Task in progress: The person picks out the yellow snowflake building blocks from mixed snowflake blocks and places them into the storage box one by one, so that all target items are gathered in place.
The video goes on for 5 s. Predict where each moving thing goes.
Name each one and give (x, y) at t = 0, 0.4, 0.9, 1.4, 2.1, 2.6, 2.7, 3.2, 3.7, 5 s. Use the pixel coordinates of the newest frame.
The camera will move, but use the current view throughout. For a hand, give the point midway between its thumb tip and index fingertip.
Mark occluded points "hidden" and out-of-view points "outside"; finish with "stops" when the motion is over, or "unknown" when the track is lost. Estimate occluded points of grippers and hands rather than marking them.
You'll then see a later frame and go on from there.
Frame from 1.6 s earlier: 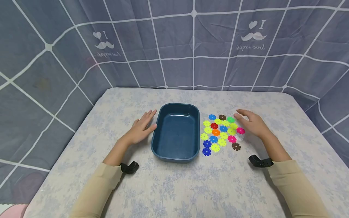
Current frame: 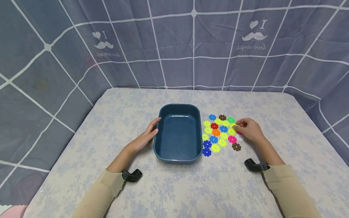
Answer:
yellow snowflake block: (233, 126) (233, 125) (233, 126) (232, 124) (226, 121) (217, 116) (215, 115) (207, 111) (200, 107) (183, 100)
right hand: (234, 126) (234, 126) (234, 125) (233, 122) (227, 118) (217, 114) (216, 113) (207, 109) (200, 105) (182, 97)

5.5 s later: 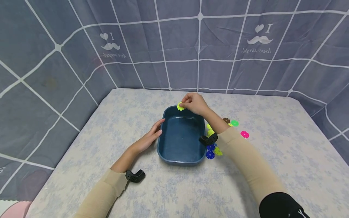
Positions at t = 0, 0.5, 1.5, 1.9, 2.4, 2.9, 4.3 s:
yellow snowflake block: (181, 107) (176, 111) (172, 119) (174, 121) stops
right hand: (179, 104) (174, 109) (169, 118) (171, 119) (172, 120) (171, 121) (170, 115)

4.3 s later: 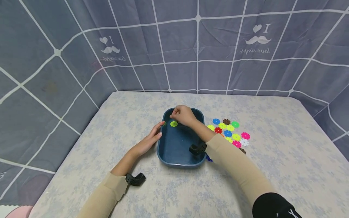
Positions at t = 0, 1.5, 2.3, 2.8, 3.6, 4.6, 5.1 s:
right hand: (170, 116) (184, 113) (207, 114) (221, 114) (230, 119) (229, 127) (229, 128)

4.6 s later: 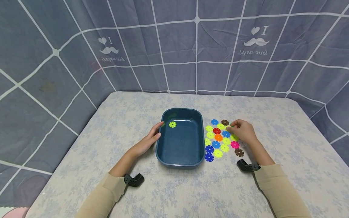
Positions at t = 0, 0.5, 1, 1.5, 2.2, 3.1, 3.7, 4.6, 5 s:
yellow snowflake block: (228, 128) (228, 128) (228, 128) (228, 127) (229, 127) (228, 125) (223, 124) (206, 124) (199, 123)
right hand: (228, 128) (228, 129) (227, 129) (228, 129) (228, 128) (226, 125) (221, 124) (205, 122) (197, 122)

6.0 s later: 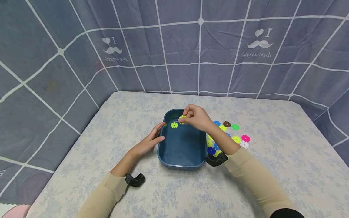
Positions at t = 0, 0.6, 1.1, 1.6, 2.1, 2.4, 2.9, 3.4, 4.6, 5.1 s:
yellow snowflake block: (183, 119) (177, 118) (174, 119) (173, 122) (173, 128) (172, 130) stops
right hand: (180, 119) (173, 118) (170, 119) (169, 123) (168, 128) (168, 129) (169, 131) (170, 132) (169, 128) (168, 124)

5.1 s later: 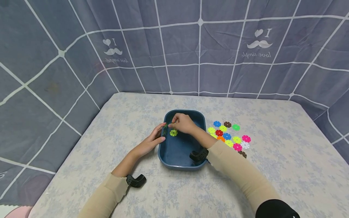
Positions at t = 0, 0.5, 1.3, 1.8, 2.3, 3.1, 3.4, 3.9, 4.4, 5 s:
right hand: (169, 125) (171, 120) (189, 120) (199, 121) (211, 122) (225, 128) (231, 131) (235, 135) (235, 139) (235, 140)

